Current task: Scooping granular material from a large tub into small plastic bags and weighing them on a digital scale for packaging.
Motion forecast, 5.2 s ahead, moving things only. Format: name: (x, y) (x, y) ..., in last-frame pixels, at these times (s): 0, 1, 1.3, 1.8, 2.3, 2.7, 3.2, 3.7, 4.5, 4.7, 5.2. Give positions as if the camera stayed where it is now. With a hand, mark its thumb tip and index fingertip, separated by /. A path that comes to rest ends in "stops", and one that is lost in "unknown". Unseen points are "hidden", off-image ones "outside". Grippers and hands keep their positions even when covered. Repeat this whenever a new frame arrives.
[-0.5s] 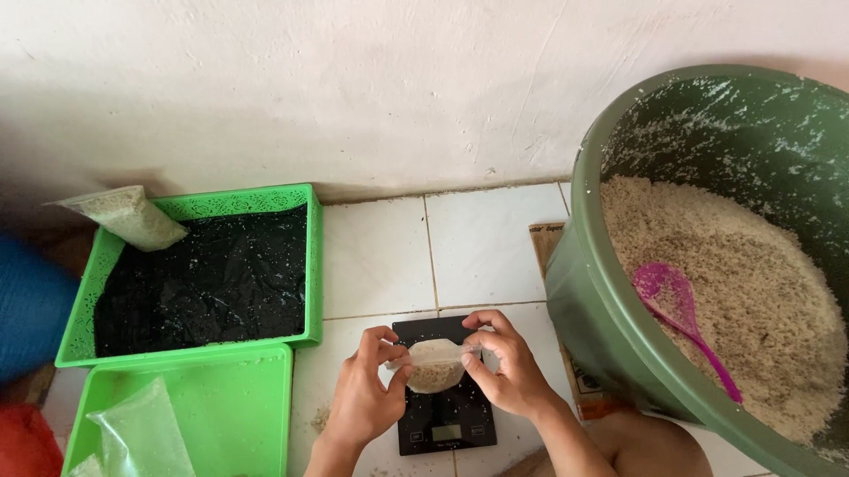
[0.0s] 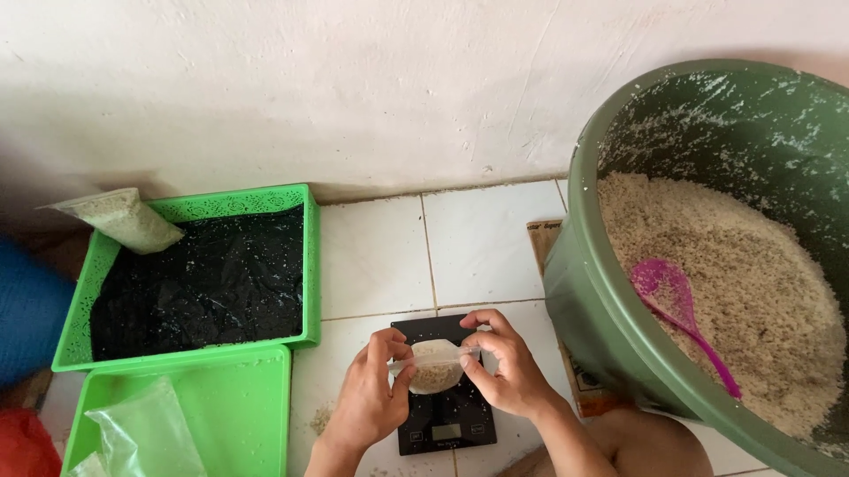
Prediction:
left hand: (407, 371)/(401, 342) (408, 384)/(417, 347) (408, 388)/(417, 355) (409, 390)/(420, 360) (405, 390)/(414, 357) (412, 381)/(414, 357) (411, 380)/(411, 358) stops
right hand: (463, 360)/(463, 359) (447, 377)/(443, 373) (447, 384)/(441, 373) (448, 384)/(440, 381) (442, 380)/(436, 377) (451, 374)/(451, 372) (465, 372)/(467, 368) (475, 364)/(479, 365) (461, 364)/(464, 365) (458, 370)/(460, 368) (469, 361)/(475, 361)

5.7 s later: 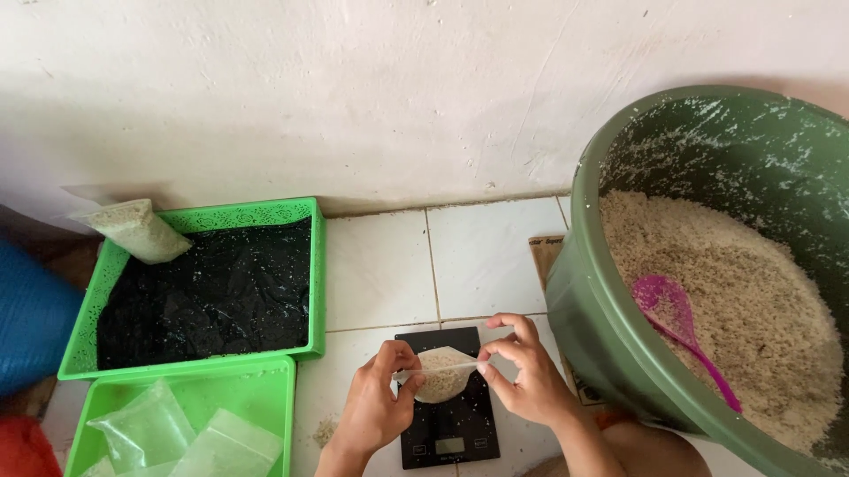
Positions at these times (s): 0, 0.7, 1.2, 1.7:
left hand: (417, 381)/(410, 362) (410, 384)/(410, 361) (410, 382)/(409, 359) (409, 392)/(396, 351)
right hand: (478, 365)/(484, 367) (461, 371)/(465, 369) (458, 374)/(466, 371) (463, 378)/(464, 367)

